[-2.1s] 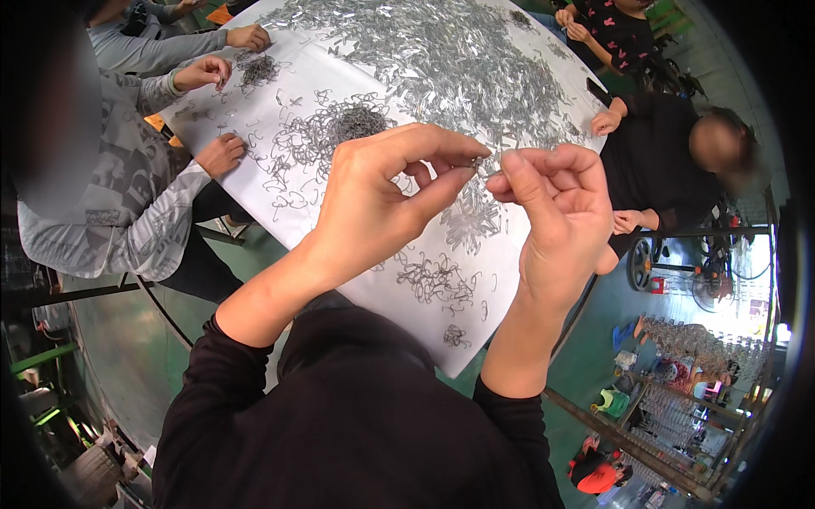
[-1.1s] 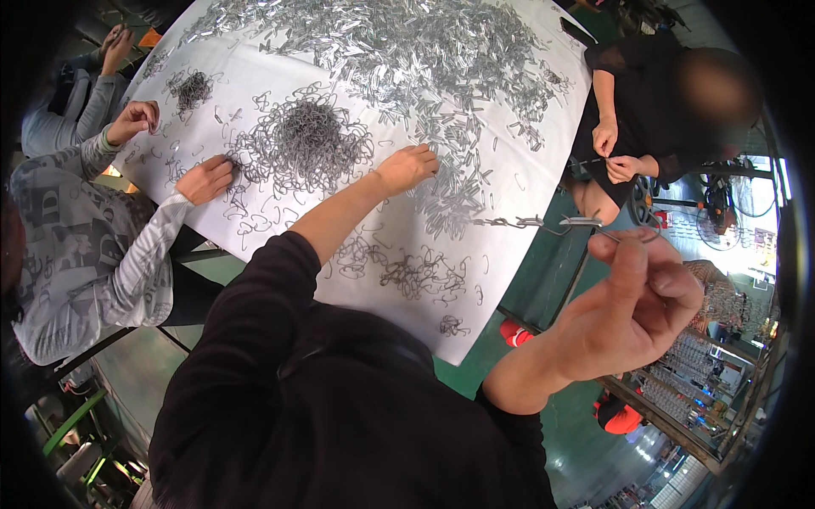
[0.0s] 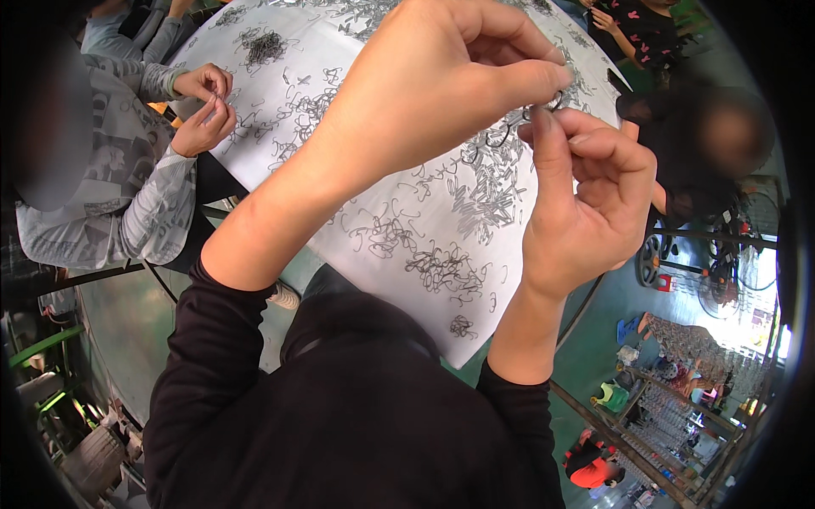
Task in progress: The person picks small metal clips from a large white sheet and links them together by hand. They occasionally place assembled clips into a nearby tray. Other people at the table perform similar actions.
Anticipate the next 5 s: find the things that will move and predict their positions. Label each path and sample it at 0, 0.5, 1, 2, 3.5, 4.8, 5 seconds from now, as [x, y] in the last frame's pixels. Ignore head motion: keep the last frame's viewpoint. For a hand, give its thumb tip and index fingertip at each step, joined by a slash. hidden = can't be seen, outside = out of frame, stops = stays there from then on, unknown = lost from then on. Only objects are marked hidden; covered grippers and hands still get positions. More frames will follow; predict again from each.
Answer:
chain of linked metal clips and hooks: [499, 135] [438, 66] [344, 25] [396, 162] [599, 376] [386, 482] [347, 418]
left hand: [559, 79]/[554, 77] [470, 5]/outside outside [435, 85]/[440, 69] [452, 184]/[448, 177] [445, 208]/[446, 199] [435, 254]/[439, 249]
right hand: [533, 118]/[574, 131] [478, 119]/[477, 119] [385, 165]/[391, 167] [444, 203]/[447, 203] [688, 432]/[709, 434] [390, 491]/outside [346, 431]/[356, 450]

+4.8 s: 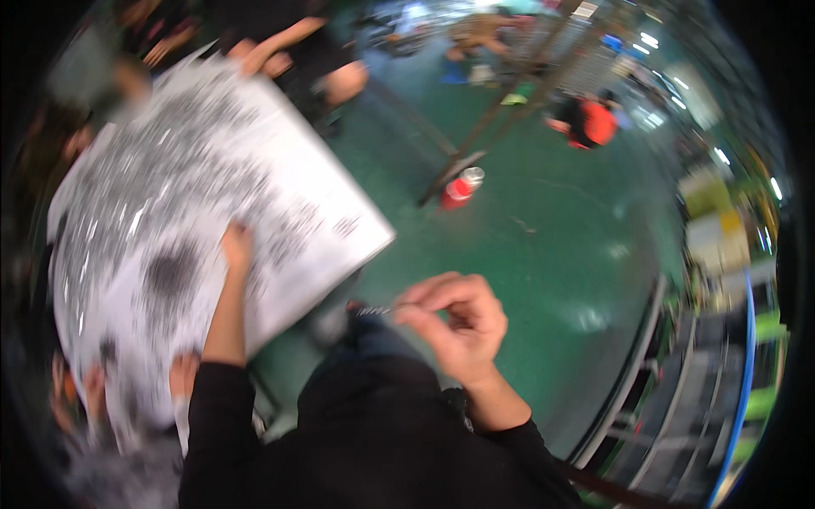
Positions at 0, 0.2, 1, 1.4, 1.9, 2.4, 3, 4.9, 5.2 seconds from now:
chain of linked metal clips and hooks: [374, 309] [326, 338] [283, 342] [266, 347] [248, 352] [242, 360] [248, 358] [290, 328] [292, 330]
left hand: [249, 228]/[243, 227] [263, 242]/[264, 238] [273, 337]/[272, 331] [278, 331]/[281, 326] [272, 358]/[264, 354] [269, 358]/[261, 356] [269, 358]/[261, 356] [250, 245]/[247, 242] [278, 314]/[277, 311]
right hand: [401, 310]/[426, 304] [345, 344]/[362, 338] [285, 344]/[295, 342] [290, 336]/[297, 334] [228, 296]/[223, 294] [220, 279]/[211, 285] [209, 285]/[209, 280] [303, 336]/[310, 330] [301, 335]/[310, 330]

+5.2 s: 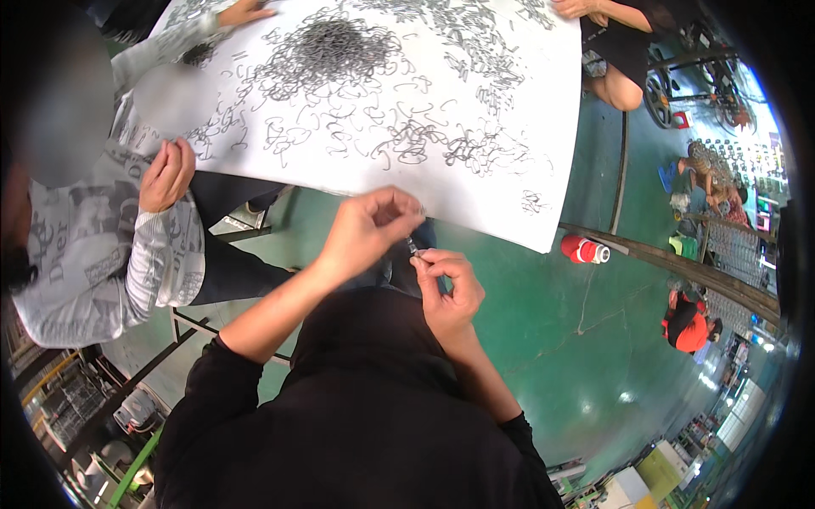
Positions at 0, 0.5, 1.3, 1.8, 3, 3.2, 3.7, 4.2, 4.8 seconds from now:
chain of linked metal clips and hooks: [413, 247] [388, 258] [337, 220] [377, 239] [419, 242] [421, 237] [435, 226] [422, 234] [413, 249]
left hand: [416, 215]/[416, 210] [376, 258]/[376, 248] [354, 243]/[351, 235] [373, 247]/[371, 240] [414, 215]/[418, 197] [446, 121]/[449, 112] [453, 80]/[452, 72] [415, 105]/[416, 95] [407, 241]/[411, 227]
right hand: [415, 260]/[430, 269] [387, 265]/[397, 272] [385, 114]/[390, 112] [438, 150]/[441, 152] [437, 261]/[459, 259] [433, 264]/[451, 265] [437, 257]/[451, 253] [429, 253]/[437, 248] [419, 252]/[427, 252]

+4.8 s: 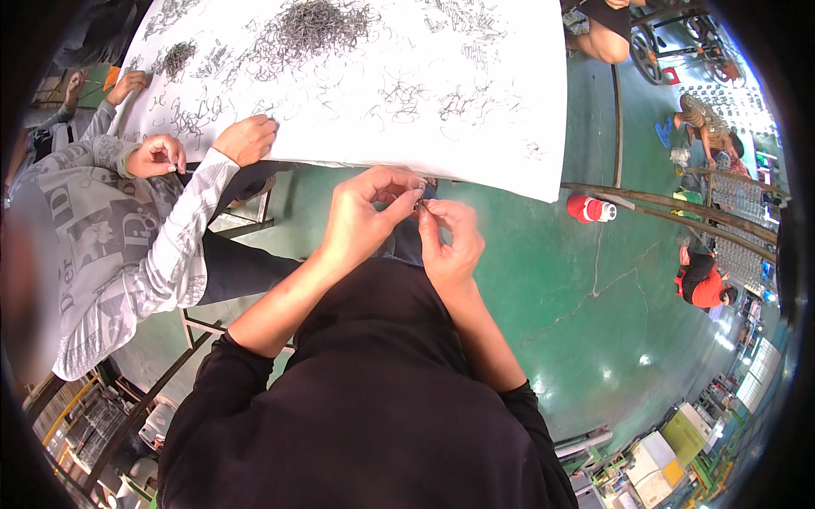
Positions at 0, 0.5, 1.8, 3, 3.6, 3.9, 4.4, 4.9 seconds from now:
chain of linked metal clips and hooks: [420, 204] [416, 184] [428, 196] [411, 203] [368, 196] [358, 201] [359, 198] [396, 193]
small curved wire hook: hidden hidden hidden hidden hidden hidden [378, 72] [416, 184]
left hand: [414, 196]/[416, 182] [407, 198]/[411, 184] [417, 81]/[415, 68] [420, 168]/[417, 167] [362, 204]/[359, 193] [354, 210]/[350, 199] [358, 207]/[353, 196] [391, 206]/[392, 195]
right hand: [427, 208]/[435, 206] [449, 145]/[457, 143] [441, 215]/[458, 220] [418, 212]/[434, 218] [382, 190]/[392, 185] [347, 91]/[351, 87] [376, 75]/[380, 74] [419, 190]/[438, 176]

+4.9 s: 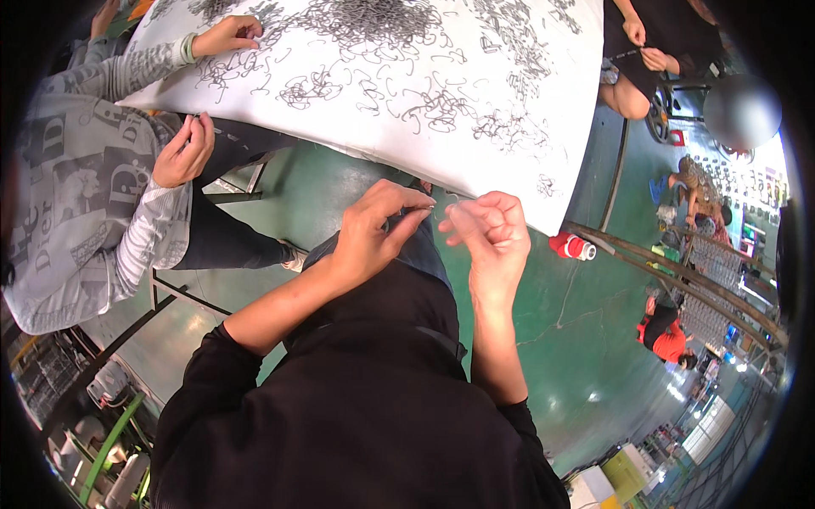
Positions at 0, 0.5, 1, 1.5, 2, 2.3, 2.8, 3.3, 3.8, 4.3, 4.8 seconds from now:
chain of linked metal clips and hooks: [429, 201] [461, 200] [471, 193] [453, 194] [436, 207] [420, 206] [403, 197] [406, 185] [370, 168] [405, 187] [439, 209]
left hand: [420, 213]/[427, 202] [456, 143]/[462, 125] [510, 80]/[505, 74] [495, 121]/[493, 111] [433, 195]/[435, 187] [416, 195]/[417, 185] [396, 185]/[394, 174] [393, 189]/[395, 173] [394, 196]/[395, 184] [397, 199]/[400, 183] [427, 208]/[423, 179]
right hand: [457, 205]/[478, 196] [476, 227]/[497, 234] [474, 219]/[488, 225] [462, 221]/[479, 225] [440, 220]/[455, 221] [425, 218]/[440, 218] [410, 209]/[422, 209] [404, 200]/[416, 198] [368, 64]/[375, 63] [430, 140]/[438, 135] [458, 209]/[473, 207]

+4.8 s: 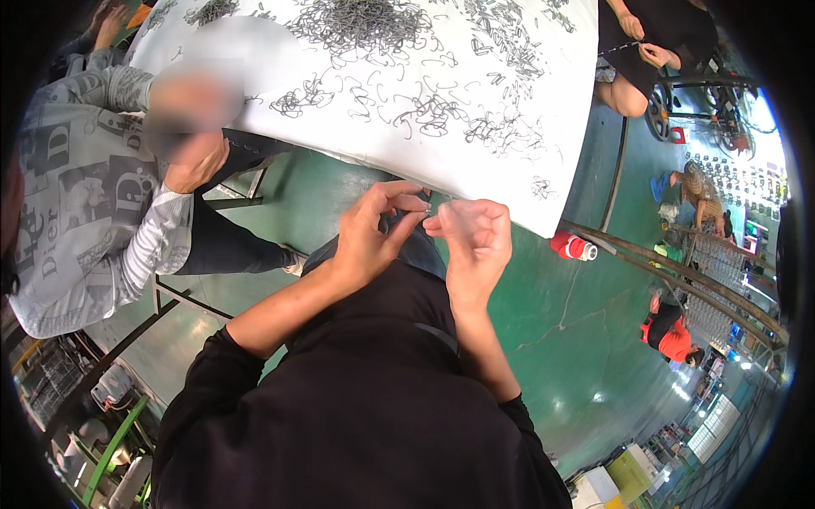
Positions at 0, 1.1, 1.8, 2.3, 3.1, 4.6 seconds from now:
chain of linked metal clips and hooks: [428, 213] [455, 205] [440, 218] [425, 219] [349, 198] [338, 232]
left hand: [417, 212]/[411, 184] [483, 104]/[479, 101] [433, 207]/[436, 199] [411, 219]/[415, 207] [343, 235]/[332, 227] [324, 265]/[313, 258]
right hand: [446, 213]/[461, 210] [447, 231]/[465, 238] [439, 225]/[449, 234] [415, 228]/[432, 231] [410, 50]/[400, 48] [416, 50]/[421, 48]

